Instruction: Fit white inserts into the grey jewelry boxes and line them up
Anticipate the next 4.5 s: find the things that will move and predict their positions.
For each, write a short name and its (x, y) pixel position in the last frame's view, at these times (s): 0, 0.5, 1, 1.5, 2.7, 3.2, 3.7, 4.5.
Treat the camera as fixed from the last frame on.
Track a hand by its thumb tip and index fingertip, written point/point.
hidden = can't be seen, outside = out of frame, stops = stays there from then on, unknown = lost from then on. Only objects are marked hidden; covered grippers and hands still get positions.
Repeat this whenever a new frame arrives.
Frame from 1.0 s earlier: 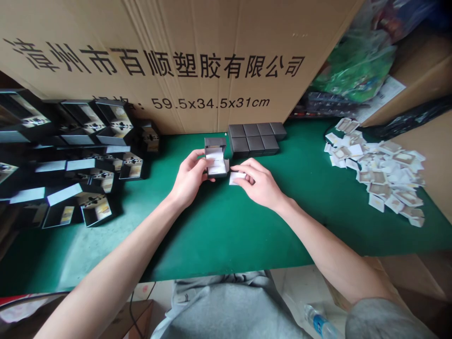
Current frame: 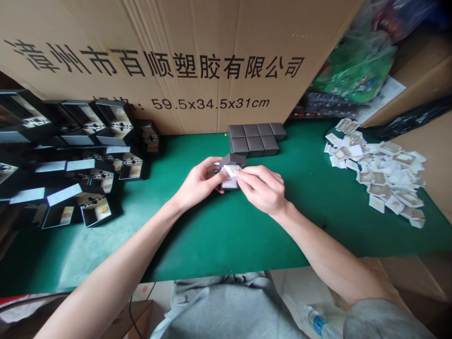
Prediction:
grey jewelry box: (232, 172) (230, 173) (231, 174) (230, 178) (229, 182) stops
left hand: (230, 172)/(228, 163) (231, 175)/(229, 164) (232, 177)/(231, 163) (232, 178)/(230, 170) (233, 176)/(231, 172) (231, 174)/(230, 174) stops

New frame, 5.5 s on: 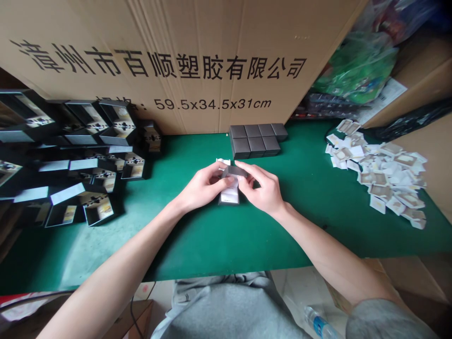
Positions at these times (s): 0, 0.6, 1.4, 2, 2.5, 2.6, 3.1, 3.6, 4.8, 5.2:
white square insert: (234, 181) (238, 184) (235, 184) (237, 180) (241, 173) (241, 173) (241, 174) stops
left hand: (234, 180)/(234, 175) (235, 181)/(234, 180) (234, 180)/(231, 176) (235, 178)/(234, 170) (241, 216)/(240, 155) (242, 216)/(241, 156) (243, 211)/(242, 162) (243, 211)/(244, 161) (243, 214)/(242, 170) (244, 211)/(242, 170)

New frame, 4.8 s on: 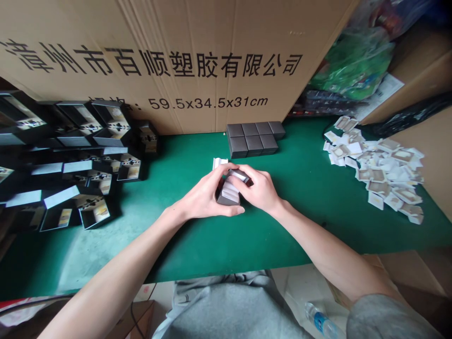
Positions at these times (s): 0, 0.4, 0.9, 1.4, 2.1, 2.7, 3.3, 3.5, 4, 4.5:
left hand: (241, 213)/(240, 169) (242, 211)/(239, 169) (242, 208)/(240, 169) (242, 207)/(241, 167) (242, 206)/(240, 169) (242, 205)/(240, 168) (244, 204)/(241, 166) stops

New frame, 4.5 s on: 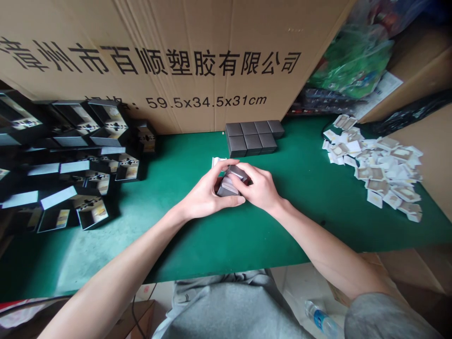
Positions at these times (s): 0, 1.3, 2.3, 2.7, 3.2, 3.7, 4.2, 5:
grey jewelry box: (232, 182) (233, 182) (231, 165) (230, 164) (228, 168) (228, 170) (229, 169) (301, 126)
left hand: (243, 201)/(240, 164) (243, 207)/(240, 157) (231, 175)/(228, 155) (215, 157)/(222, 148) (221, 167)/(224, 156) (231, 174)/(228, 158) (234, 180)/(229, 158) (222, 164)/(223, 165)
right hand: (234, 176)/(230, 170) (233, 174)/(234, 168) (245, 159)/(241, 157) (245, 158)/(235, 155) (238, 167)/(231, 155) (234, 174)/(228, 156) (233, 179)/(228, 155) (299, 137)/(310, 111)

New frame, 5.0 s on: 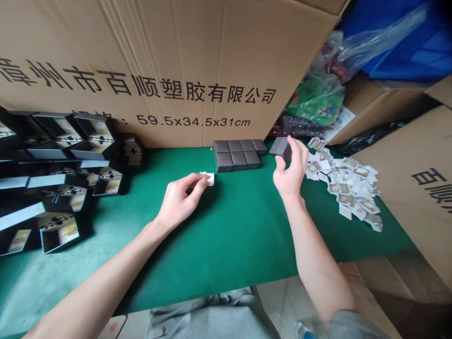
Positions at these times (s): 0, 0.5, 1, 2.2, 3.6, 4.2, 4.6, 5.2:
grey jewelry box: (280, 148) (265, 159) stops
grey jewelry box: hidden hidden hidden hidden (185, 189) (209, 186) stops
left hand: (209, 180)/(211, 181) (211, 183)/(210, 186) (209, 186)/(211, 190) (178, 176)/(184, 174) (182, 177)/(189, 180) (208, 186)/(212, 182) (206, 180)/(206, 183) (208, 182)/(210, 184)
right hand: (279, 157)/(287, 136) (267, 166)/(261, 153) (258, 170)/(256, 154) (62, 165)/(66, 169) (178, 216)/(160, 214) (209, 209)/(199, 204) (278, 165)/(279, 157) (285, 163)/(294, 163)

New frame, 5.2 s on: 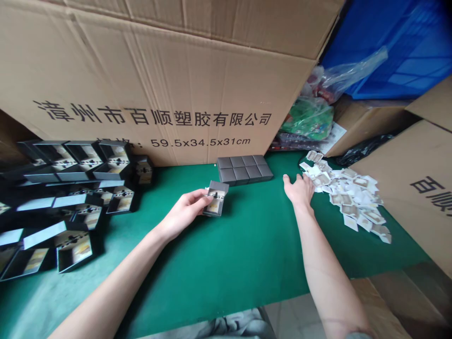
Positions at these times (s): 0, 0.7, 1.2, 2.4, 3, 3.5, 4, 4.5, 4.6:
grey jewelry box: (215, 200) (214, 198) (214, 197) (212, 194) (213, 193) (212, 193) (210, 192) (213, 193) (214, 194)
white square insert: hidden (288, 178) (277, 175) (229, 185) (223, 193) (221, 192) (222, 191) (215, 196) (213, 198)
small bunch of white inserts: (313, 177) (312, 176) (300, 179) (272, 200) stops
right hand: (287, 176)/(296, 175) (288, 174)/(298, 166) (275, 178)/(276, 178) (227, 191)/(224, 193) (226, 194)/(228, 210) (225, 193)/(223, 205) (224, 195)/(222, 193) (220, 198)/(217, 199) (219, 199)/(215, 199)

